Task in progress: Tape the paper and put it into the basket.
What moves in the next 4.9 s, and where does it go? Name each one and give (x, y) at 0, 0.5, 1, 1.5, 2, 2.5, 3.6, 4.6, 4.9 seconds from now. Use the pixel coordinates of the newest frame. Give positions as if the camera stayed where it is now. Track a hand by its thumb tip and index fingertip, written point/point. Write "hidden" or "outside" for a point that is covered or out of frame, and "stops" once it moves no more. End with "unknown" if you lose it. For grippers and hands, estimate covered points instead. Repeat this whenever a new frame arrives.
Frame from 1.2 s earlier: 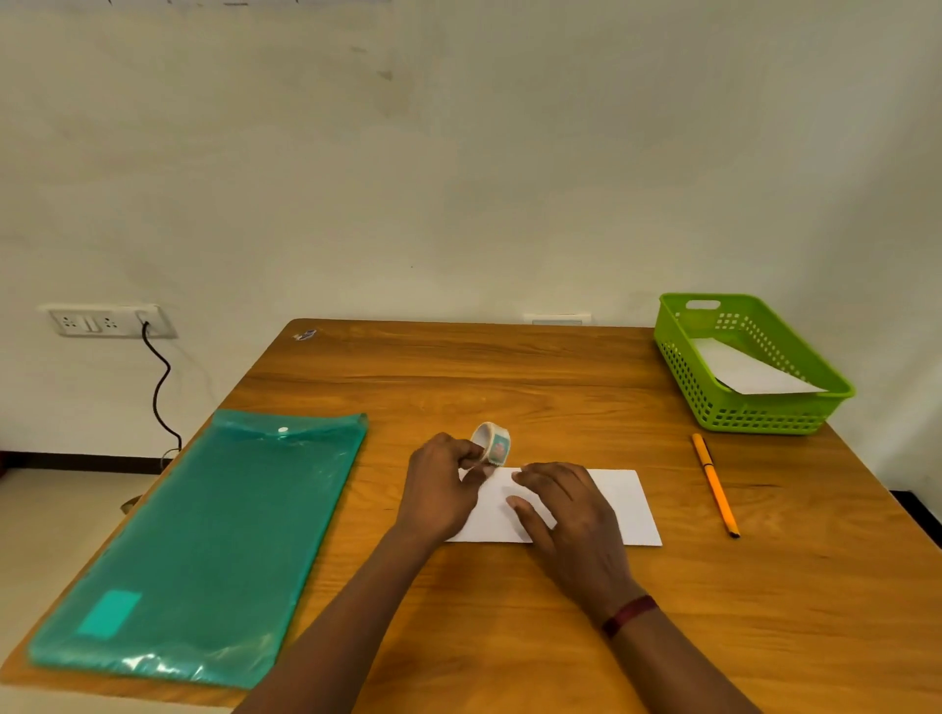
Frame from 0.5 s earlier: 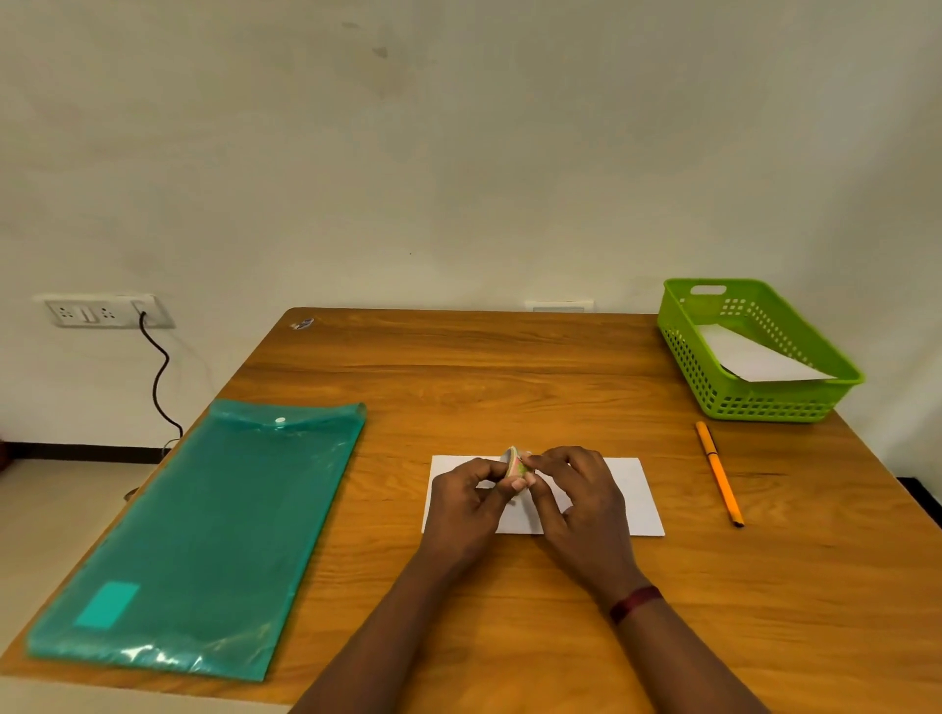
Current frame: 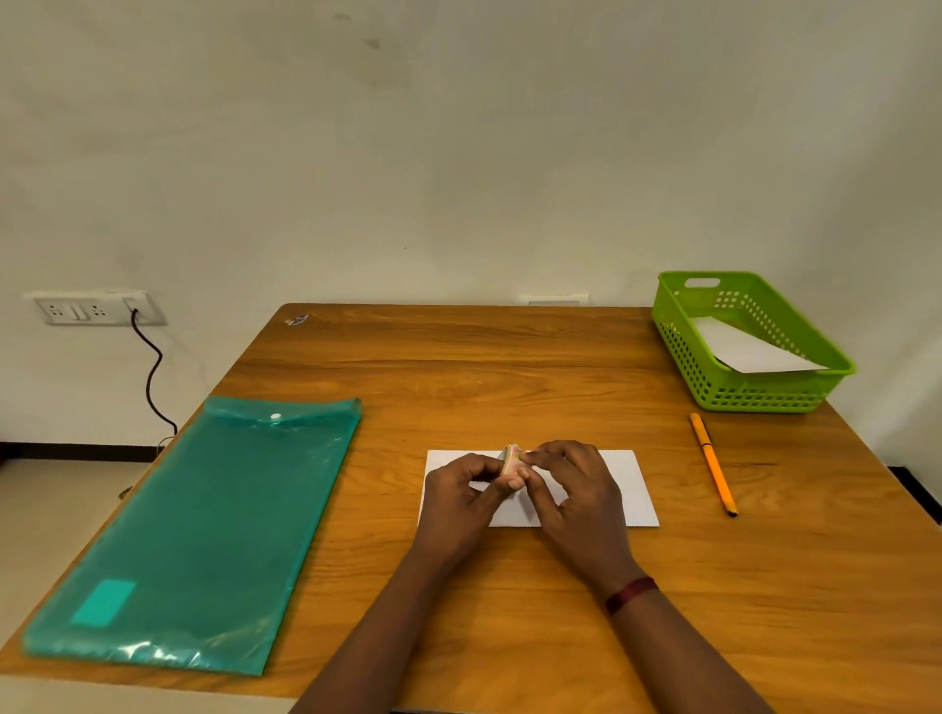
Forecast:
small patterned tape roll: (514, 462) (522, 463) (521, 468) (520, 469) (513, 460) (486, 422) (404, 394) stops
small piece of patterned tape: hidden hidden hidden hidden (538, 460) (539, 458) (532, 470) (634, 465) (627, 462)
left hand: (517, 474)/(515, 471) (515, 476)/(517, 471) (498, 470)/(515, 463) (498, 468)/(512, 461) (491, 465)/(503, 455) (478, 434)/(479, 426) (402, 420)/(407, 389) (616, 495)/(610, 465) (621, 501)/(616, 469)
right hand: (531, 469)/(529, 456) (535, 465)/(533, 457) (539, 469)/(536, 459) (540, 472)/(538, 464) (554, 465)/(552, 457) (551, 464)/(554, 444) (544, 467)/(541, 455) (644, 454)/(635, 452) (635, 449)/(624, 447)

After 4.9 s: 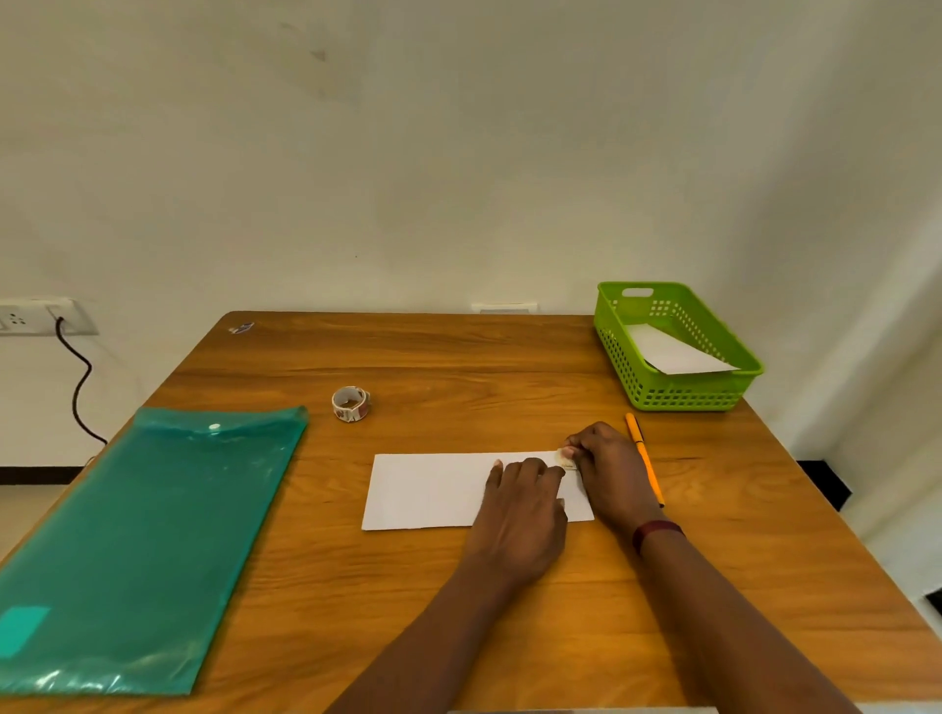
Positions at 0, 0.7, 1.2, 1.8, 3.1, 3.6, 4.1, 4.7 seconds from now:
folded white paper: (483, 489) (483, 489) (483, 489) (483, 489) (473, 496) (498, 466) (592, 389) (683, 322)
small piece of patterned tape: (567, 459) (565, 460) (566, 459) (566, 460) (504, 420) (494, 396) (551, 320) (634, 280)
left hand: (559, 497)/(556, 467) (567, 506)/(559, 467) (566, 501)/(558, 477) (566, 496)/(560, 478) (448, 480)/(413, 492) (481, 453)/(471, 463) (595, 452)/(575, 414) (709, 365)/(659, 343)
right hand: (575, 448)/(566, 446) (573, 449)/(566, 434) (590, 476)/(576, 467) (585, 486)/(576, 480) (468, 501)/(476, 493) (544, 488)/(538, 506) (639, 423)/(645, 409) (746, 329)/(741, 332)

